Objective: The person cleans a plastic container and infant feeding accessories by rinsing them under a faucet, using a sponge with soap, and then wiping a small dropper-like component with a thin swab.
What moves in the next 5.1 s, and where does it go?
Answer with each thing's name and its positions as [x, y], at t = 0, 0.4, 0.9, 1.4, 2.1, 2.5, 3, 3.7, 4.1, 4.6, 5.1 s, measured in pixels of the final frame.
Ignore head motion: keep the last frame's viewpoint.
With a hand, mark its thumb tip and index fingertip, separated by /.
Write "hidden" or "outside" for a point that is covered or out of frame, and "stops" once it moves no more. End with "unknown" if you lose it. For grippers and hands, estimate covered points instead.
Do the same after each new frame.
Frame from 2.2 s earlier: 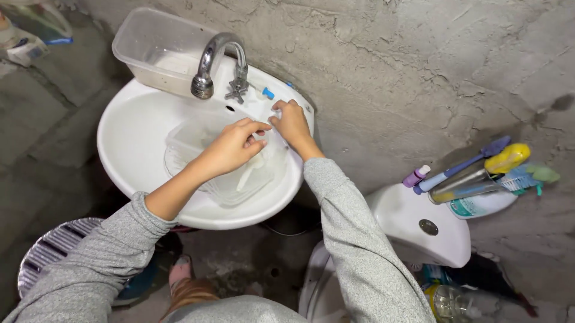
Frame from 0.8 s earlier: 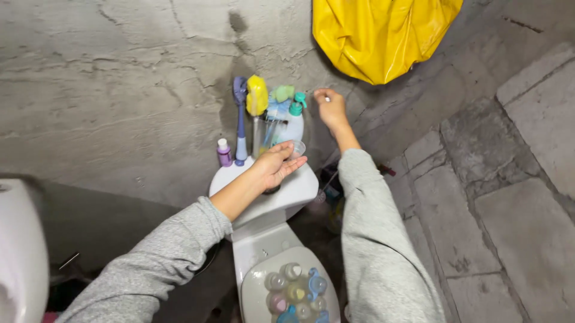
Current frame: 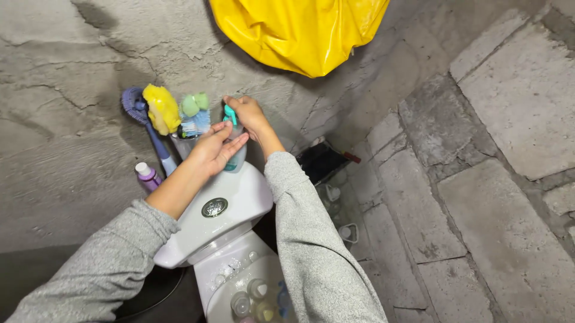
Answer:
small clear measuring cup: [234, 132] [238, 130] [234, 135] [235, 140] [212, 183] [211, 188] [150, 226] outside outside outside outside
dropper with white collar and teal bulb: hidden hidden hidden hidden hidden hidden [185, 206] outside outside outside outside
white soap bottle with teal pump: [234, 148] [237, 143] [233, 141] [228, 137] [232, 151] [225, 153] [219, 175] stops
left hand: [228, 125]/[229, 124] [234, 127]/[232, 124] [230, 133]/[227, 131] [233, 140]/[228, 137] [206, 183]/[208, 173] [206, 186]/[206, 177] [147, 222]/[162, 217] outside outside outside [166, 222]/[143, 183]
right hand: [225, 96]/[231, 106] [230, 95]/[228, 105] [230, 98]/[229, 110] [232, 99]/[228, 110] [234, 160]/[245, 149] [228, 163]/[237, 149] [184, 204]/[192, 177] outside outside outside [191, 206]/[189, 185]

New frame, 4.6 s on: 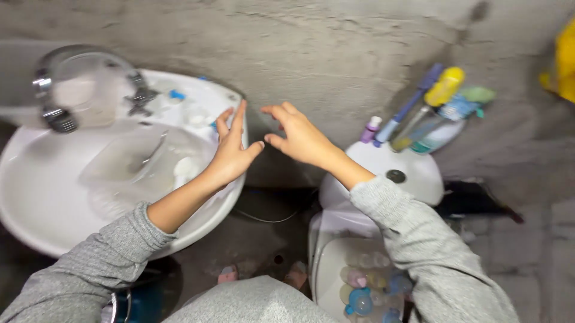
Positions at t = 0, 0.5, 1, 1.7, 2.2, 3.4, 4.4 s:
blue bottle brush with green sponge tip: [464, 103] [464, 103] [464, 103] [446, 96] [441, 90] [444, 91] [457, 85]
yellow sponge bottle brush: [444, 87] [444, 87] [444, 87] [444, 72] [455, 73] [461, 78] [475, 69]
tall clear brush holder: [415, 131] [415, 131] [408, 114] [410, 127] [414, 127] [414, 130] [422, 123]
left hand: [262, 144]/[242, 98] [407, 140]/[407, 104] [432, 118]/[410, 92] [422, 110]/[414, 94] [412, 101]/[411, 94] [414, 101]/[414, 94] [422, 105]/[418, 82]
right hand: [267, 140]/[263, 109] [439, 137]/[444, 122] [422, 126]/[435, 105] [442, 121]/[441, 105] [445, 123]/[441, 110] [440, 117]/[427, 110] [518, 100]/[514, 95]

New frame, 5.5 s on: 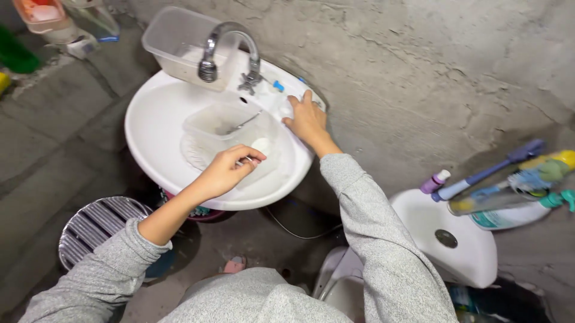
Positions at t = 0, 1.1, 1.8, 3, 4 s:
small clear measuring cup: [284, 109] [183, 124] [192, 116] [204, 141] [194, 129]
thin white swab: [247, 161] hidden hidden [241, 105] [235, 101]
chrome cross faucet handle: [248, 83] [226, 91] [228, 89] [165, 87] [165, 87]
left hand: [254, 164]/[262, 159] [167, 119]/[184, 112] [177, 115]/[191, 106] [190, 132]/[207, 136] [183, 132]/[195, 117]
right hand: [284, 122]/[289, 99] [227, 104]/[227, 89] [225, 94]/[231, 85] [198, 138]/[196, 135] [191, 135]/[192, 130]

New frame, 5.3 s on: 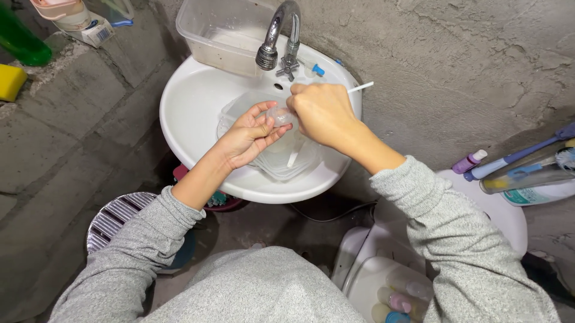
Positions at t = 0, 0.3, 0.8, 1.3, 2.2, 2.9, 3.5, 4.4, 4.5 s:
small clear measuring cup: [279, 118] [275, 111] [279, 111] [275, 118] [268, 115] [266, 114] [265, 114] [269, 116] [269, 119]
thin white swab: [353, 90] [349, 82] [350, 76] [346, 67] [344, 60] [341, 61] [336, 67] [349, 66] [352, 66]
left hand: [272, 122]/[275, 105] [266, 115]/[270, 103] [270, 115]/[278, 108] [262, 108]/[279, 112] [253, 106]/[270, 113] [248, 104]/[272, 111] [250, 102]/[270, 115] [251, 108]/[275, 112] [253, 111]/[274, 112]
right hand: [299, 116]/[299, 112] [300, 118]/[295, 113] [300, 104]/[292, 97] [296, 106]/[291, 102] [301, 108]/[292, 98] [291, 99]/[284, 94] [287, 105]/[280, 101] [297, 101]/[289, 94] [301, 103]/[295, 102]

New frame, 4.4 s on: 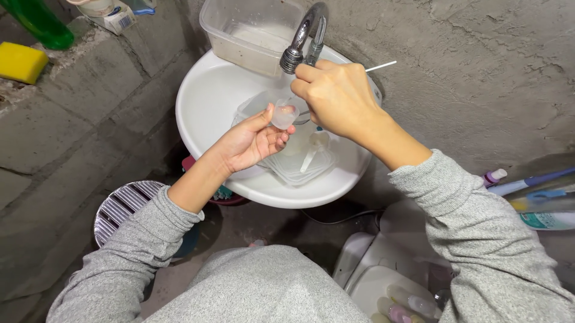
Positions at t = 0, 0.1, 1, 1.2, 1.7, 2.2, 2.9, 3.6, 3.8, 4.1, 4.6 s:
small clear measuring cup: [285, 115] [285, 118] [292, 123] [292, 120] [316, 119] [387, 124] [415, 114] [370, 57] [368, 55] [380, 73] [391, 96]
dropper with bright blue bulb: [339, 70] [339, 70] [339, 70] [339, 70] [339, 70] [339, 70] [346, 59] [356, 45] [355, 52] [360, 70] [368, 68]
thin white swab: [372, 69] [375, 69] [362, 83] [366, 74] [405, 85] [396, 129] [426, 114] [374, 57] [392, 60] [386, 75] hidden
left hand: [267, 106]/[291, 112] [270, 109]/[290, 112] [279, 120]/[292, 110] [279, 117]/[291, 110] [303, 120]/[316, 112] [353, 122]/[356, 117] [351, 67]/[354, 58] [359, 55]/[359, 42] [357, 59]/[359, 46] [353, 75]/[356, 68] [376, 74]/[372, 65]
right hand: [316, 102]/[308, 95] [319, 104]/[314, 103] [305, 121]/[300, 112] [317, 122]/[305, 115] [333, 110]/[333, 104] [378, 137]/[386, 113] [408, 125]/[415, 101] [369, 70]/[369, 47] [375, 66]/[366, 47] [373, 82]/[381, 62] [384, 102]/[393, 82]

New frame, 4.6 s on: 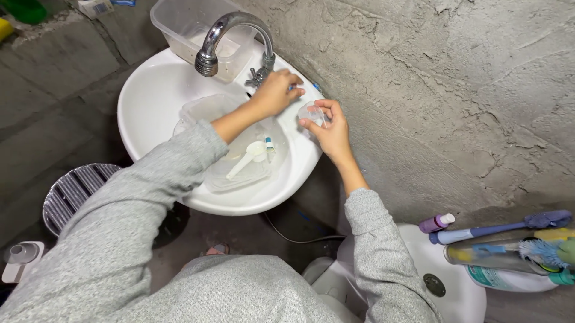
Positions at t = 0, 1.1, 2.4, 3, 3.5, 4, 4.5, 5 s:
small clear measuring cup: [311, 118] [275, 121] [274, 120] [276, 118] [274, 116] [267, 123] [270, 123] [258, 126]
thin white swab: hidden [354, 142] [353, 151] [307, 166] [288, 136] [346, 158] [276, 137] [270, 137]
left hand: [302, 93]/[300, 85] [264, 121]/[278, 106] [263, 119]/[277, 105] [272, 123]/[280, 105] [268, 118]/[278, 104] [263, 111]/[280, 115] [264, 128]/[273, 110] [254, 136]/[261, 113]
right hand: [302, 122]/[315, 103] [293, 133]/[285, 121] [294, 139]/[292, 135] [281, 138]/[274, 120] [278, 136]/[271, 120] [281, 144]/[272, 125] [283, 144]/[276, 134] [275, 141]/[268, 134]

